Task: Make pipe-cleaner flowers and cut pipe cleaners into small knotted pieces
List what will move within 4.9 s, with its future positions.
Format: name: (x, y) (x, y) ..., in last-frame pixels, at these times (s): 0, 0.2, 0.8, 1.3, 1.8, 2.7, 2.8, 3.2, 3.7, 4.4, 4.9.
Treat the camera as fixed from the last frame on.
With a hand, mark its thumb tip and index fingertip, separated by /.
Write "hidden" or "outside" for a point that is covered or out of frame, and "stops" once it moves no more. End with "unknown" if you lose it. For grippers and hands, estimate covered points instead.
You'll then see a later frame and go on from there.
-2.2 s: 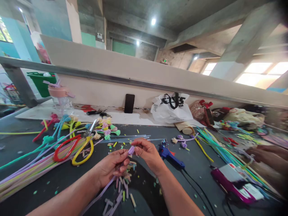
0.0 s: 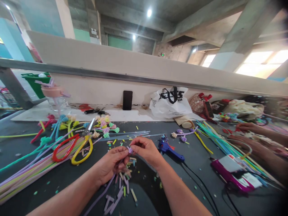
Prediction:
purple pipe-cleaner flower with long stem: (130, 151) (130, 151) (130, 151) (131, 148) (129, 149) (127, 146) (128, 146) (129, 145) (123, 142) (122, 141) (125, 145)
blue hot glue gun: (169, 150) (169, 150) (169, 150) (169, 150) (169, 150) (169, 150) (169, 150) (169, 150) (169, 150) (166, 149) (171, 140)
left hand: (129, 151)/(128, 156) (130, 151)/(127, 157) (130, 150)/(127, 157) (130, 151)/(128, 156) (129, 153)/(127, 157) (127, 150)/(124, 153) (127, 150)/(125, 153) (126, 149)/(124, 152) (121, 145)/(117, 151) (120, 147)/(118, 151) (122, 150)/(120, 152)
right hand: (131, 148)/(131, 147) (130, 147)/(131, 148) (131, 147)/(132, 148) (137, 140)/(132, 138) (131, 146)/(131, 144) (140, 137)/(138, 136) (139, 138)/(137, 137) (140, 137)/(136, 137) (144, 146)/(142, 148) (170, 155)/(166, 146) (173, 149)/(175, 141)

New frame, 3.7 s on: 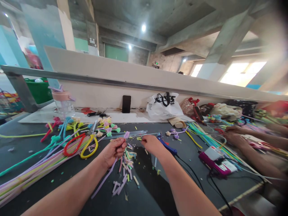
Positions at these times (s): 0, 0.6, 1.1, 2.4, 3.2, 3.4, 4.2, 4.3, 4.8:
blue hot glue gun: (166, 146) (161, 143) (166, 137) (145, 146) stops
right hand: (143, 141)/(142, 143) (165, 148)/(162, 141) (167, 144)/(169, 137) (135, 149)/(135, 154) (135, 149)/(137, 160) stops

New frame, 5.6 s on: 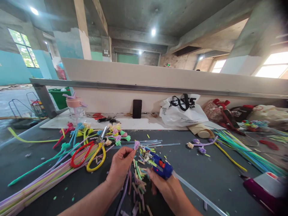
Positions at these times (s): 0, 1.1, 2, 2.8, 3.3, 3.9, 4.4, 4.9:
purple pipe-cleaner flower with long stem: (136, 146) (134, 145) (135, 146) (132, 146) (133, 148) (133, 147) (131, 147) (131, 149)
blue hot glue gun: (160, 165) (170, 167) (163, 168) (169, 171) (166, 172) (163, 172) (167, 172) (168, 173)
left hand: (136, 152)/(134, 155) (135, 152)/(134, 154) (136, 155)/(135, 157) (133, 155)/(130, 157) (135, 157)/(132, 162) (135, 155)/(130, 163) (132, 157)/(130, 159) (133, 158)/(132, 161)
right hand: (148, 168)/(154, 186) (153, 167)/(156, 182) (147, 170)/(154, 186) (149, 171)/(158, 189) (147, 174)/(156, 193) (146, 177)/(154, 192) (149, 175)/(154, 189) (149, 177)/(157, 193)

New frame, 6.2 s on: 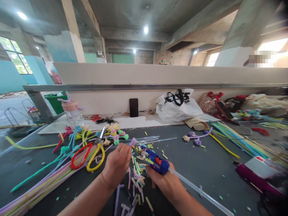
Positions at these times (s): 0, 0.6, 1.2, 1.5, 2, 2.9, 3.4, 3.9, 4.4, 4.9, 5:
purple pipe-cleaner flower with long stem: (133, 143) (132, 142) (136, 146) (134, 148) (137, 148) (146, 145) (138, 153) (140, 151) (139, 153) stops
blue hot glue gun: (157, 161) (155, 161) (178, 149) (189, 154) (197, 161) stops
short purple pipe-cleaner piece: hidden hidden hidden hidden hidden hidden (127, 171) (130, 149) (137, 150) stops
left hand: (131, 152)/(131, 158) (130, 150)/(131, 155) (133, 152)/(132, 156) (132, 153)/(131, 158) (137, 153)/(135, 155) (121, 179)/(121, 180) (122, 173)/(124, 175) (129, 146)/(127, 147) (137, 149)/(135, 153) stops
right hand: (147, 167)/(152, 176) (146, 167)/(151, 176) (175, 157)/(180, 153) (190, 161)/(191, 155) (149, 159)/(148, 159) (149, 156)/(150, 154) (145, 159)/(145, 159) (142, 159)/(140, 152) (142, 162)/(138, 156) (142, 164)/(141, 157) (143, 163)/(142, 160)

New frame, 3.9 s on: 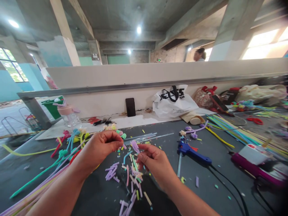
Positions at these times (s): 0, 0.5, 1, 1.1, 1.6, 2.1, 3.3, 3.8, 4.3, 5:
purple pipe-cleaner flower with long stem: (135, 147) (134, 150) (135, 151) (135, 151) (134, 149) (134, 150) (135, 147) (144, 139) (141, 142) (137, 147)
short purple pipe-cleaner piece: (124, 146) (132, 146) (132, 148) (132, 148) (132, 146) (132, 147) hidden hidden hidden hidden
left hand: (124, 143)/(121, 144) (131, 145)/(130, 150) (131, 145)/(130, 149) (130, 145)/(130, 149) (130, 144)/(129, 147) (130, 144)/(129, 146) (128, 143)/(125, 137) (122, 175)/(125, 177) (111, 180)/(115, 183) (127, 149)/(125, 150)
right hand: (137, 155)/(136, 148) (138, 158)/(134, 152) (139, 160)/(137, 154) (139, 159)/(138, 156) (138, 157)/(137, 157) (138, 157)/(137, 157) (140, 154)/(140, 153) (146, 144)/(149, 141) (144, 145)/(147, 146) (140, 151)/(142, 153)

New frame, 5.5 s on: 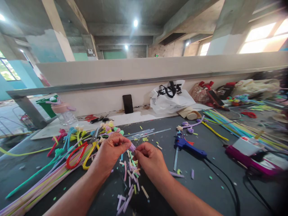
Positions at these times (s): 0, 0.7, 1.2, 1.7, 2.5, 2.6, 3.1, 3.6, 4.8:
purple pipe-cleaner flower with long stem: (132, 148) (132, 147) (132, 147) (133, 145) (135, 142) (135, 142) (135, 140) (135, 142) (132, 146)
left hand: (130, 142)/(130, 145) (128, 142)/(127, 146) (128, 142)/(127, 145) (129, 143)/(129, 145) (108, 165)/(109, 169) (108, 167)/(108, 172) (110, 166)/(113, 168) (108, 163)/(118, 165) (129, 143)/(128, 147)
right hand: (135, 151)/(136, 154) (136, 152)/(136, 155) (136, 152)/(136, 155) (137, 151)/(137, 154) (137, 146)/(140, 149) (138, 146)/(140, 149) (139, 145)/(141, 149) (139, 145)/(141, 149) (135, 150)/(137, 153)

